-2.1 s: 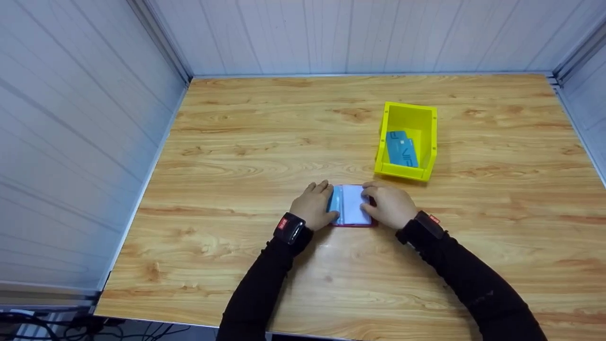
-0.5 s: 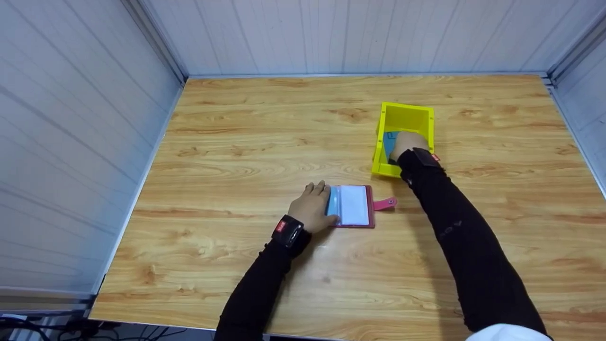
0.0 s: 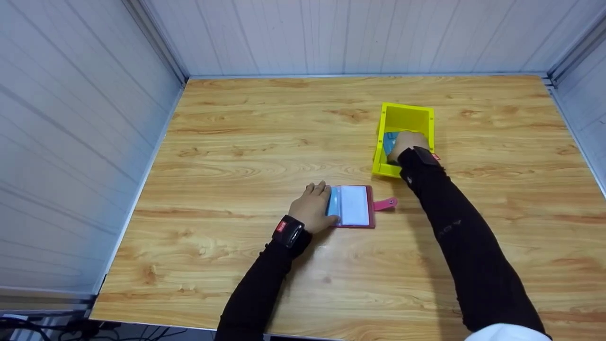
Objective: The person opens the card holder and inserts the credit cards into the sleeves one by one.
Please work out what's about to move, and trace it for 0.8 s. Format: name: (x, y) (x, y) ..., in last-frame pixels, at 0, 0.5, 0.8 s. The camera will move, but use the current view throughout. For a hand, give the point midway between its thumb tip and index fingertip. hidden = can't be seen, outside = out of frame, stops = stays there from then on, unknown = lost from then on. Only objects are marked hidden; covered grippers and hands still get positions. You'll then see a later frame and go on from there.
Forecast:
blue VIP credit card: (390, 148) (400, 144) (404, 145)
right hand: (393, 155) (403, 146) (409, 141)

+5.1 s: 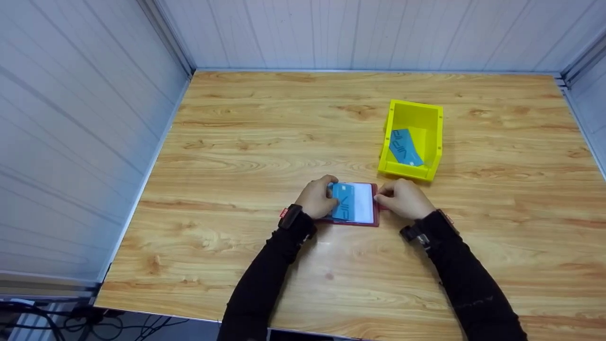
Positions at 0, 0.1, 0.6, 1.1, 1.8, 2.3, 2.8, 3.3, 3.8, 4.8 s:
blue VIP credit card: (343, 202) (344, 202) (353, 202) (358, 203) stops
blue VIP credit card: (404, 148) (404, 148) (404, 148) (404, 148) (404, 148) (404, 148) (404, 148) (396, 144) (394, 142) (408, 136)
right hand: (372, 197) (372, 197) (372, 198) (372, 199) (372, 198) (378, 167) (396, 131) (395, 150) (397, 156) (408, 130)

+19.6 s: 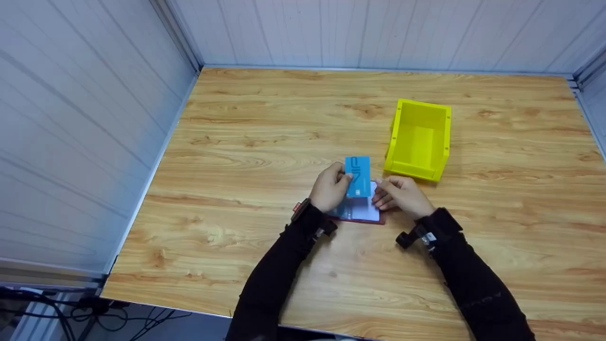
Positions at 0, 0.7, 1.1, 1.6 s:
blue VIP credit card: (357, 176) (342, 188) (345, 192) (348, 196)
left hand: (347, 175) (332, 181) (335, 185) (338, 183)

